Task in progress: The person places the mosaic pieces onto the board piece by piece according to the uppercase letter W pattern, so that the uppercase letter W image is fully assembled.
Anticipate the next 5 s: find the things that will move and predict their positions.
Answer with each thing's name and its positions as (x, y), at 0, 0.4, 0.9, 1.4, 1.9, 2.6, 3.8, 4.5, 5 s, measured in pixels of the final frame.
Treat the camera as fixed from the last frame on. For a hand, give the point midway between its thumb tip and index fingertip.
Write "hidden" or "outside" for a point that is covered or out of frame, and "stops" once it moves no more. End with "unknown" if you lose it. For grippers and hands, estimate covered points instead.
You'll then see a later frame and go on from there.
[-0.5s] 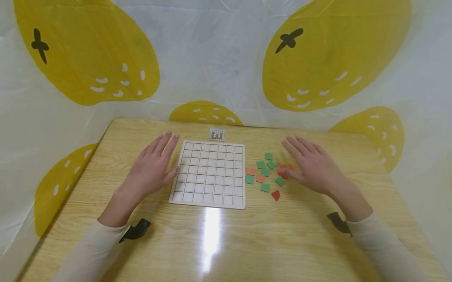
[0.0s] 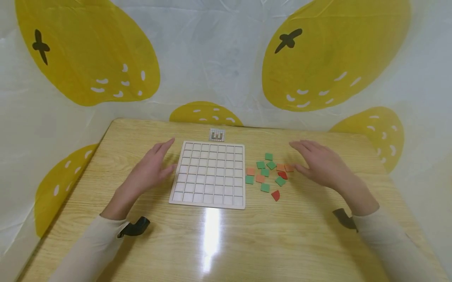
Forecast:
left hand: (177, 152) (178, 155) (179, 157) (183, 161) stops
right hand: (298, 156) (300, 155) (299, 155) (297, 157) (290, 161) (280, 165) stops

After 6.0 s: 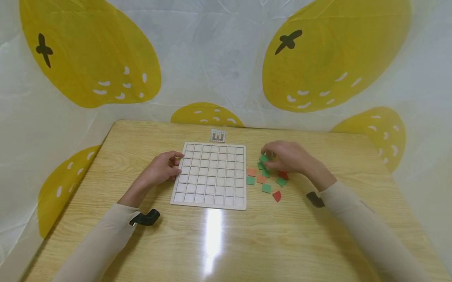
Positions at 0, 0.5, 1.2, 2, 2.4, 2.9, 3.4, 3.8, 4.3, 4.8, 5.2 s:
green square tile: (264, 159) (256, 159) (246, 159) (237, 162) (233, 163) stops
right hand: (269, 160) (261, 160) (251, 161) (241, 164) (237, 165) (235, 166) (239, 165) (248, 165) (256, 169) (259, 174) (257, 174)

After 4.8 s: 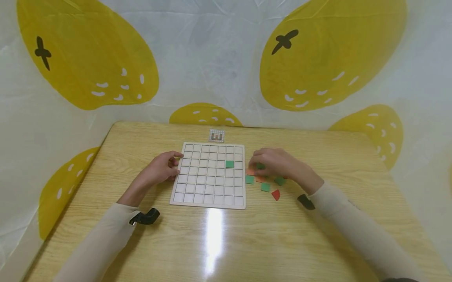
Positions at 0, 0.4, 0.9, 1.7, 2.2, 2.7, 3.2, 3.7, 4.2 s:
orange square tile: (251, 172) (251, 172) (251, 171) (252, 170) (251, 169) (252, 168) (247, 167) (240, 168) (234, 170)
right hand: (258, 173) (255, 174) (258, 173) (258, 172) (258, 172) (259, 172) (252, 170) (244, 169) (239, 171)

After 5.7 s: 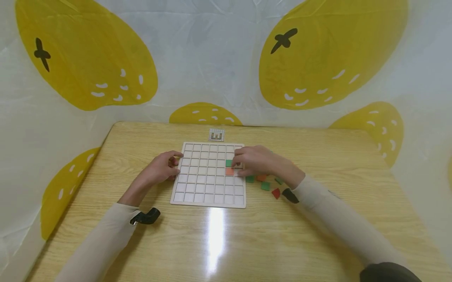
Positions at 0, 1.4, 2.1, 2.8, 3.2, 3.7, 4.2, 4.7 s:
right hand: (241, 173) (257, 180) (257, 179) (258, 181) (258, 181) (259, 181) (258, 179) (253, 176)

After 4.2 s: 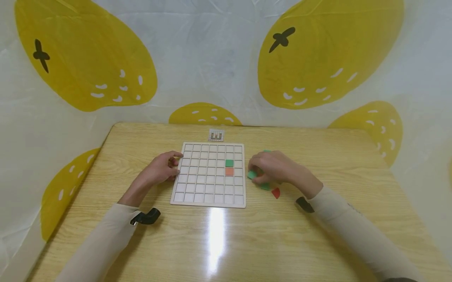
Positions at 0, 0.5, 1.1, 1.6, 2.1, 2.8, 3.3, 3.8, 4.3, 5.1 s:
green square tile: (252, 175) (248, 172) (241, 171) (236, 175) (233, 176) (230, 179) stops
right hand: (258, 178) (253, 175) (245, 174) (241, 177) (238, 178) (234, 180) (235, 181) (237, 180) (245, 178) (265, 181)

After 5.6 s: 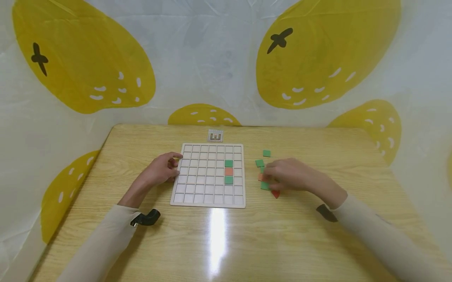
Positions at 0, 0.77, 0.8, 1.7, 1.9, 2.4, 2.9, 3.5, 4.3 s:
red quarter-circle tile: (276, 193) (275, 194) (275, 194) (273, 192) (271, 190) (262, 186) (252, 183) (241, 184) (231, 189)
right hand: (273, 186) (282, 196) (282, 196) (280, 194) (279, 193) (269, 188) (259, 185) (246, 186) (237, 189)

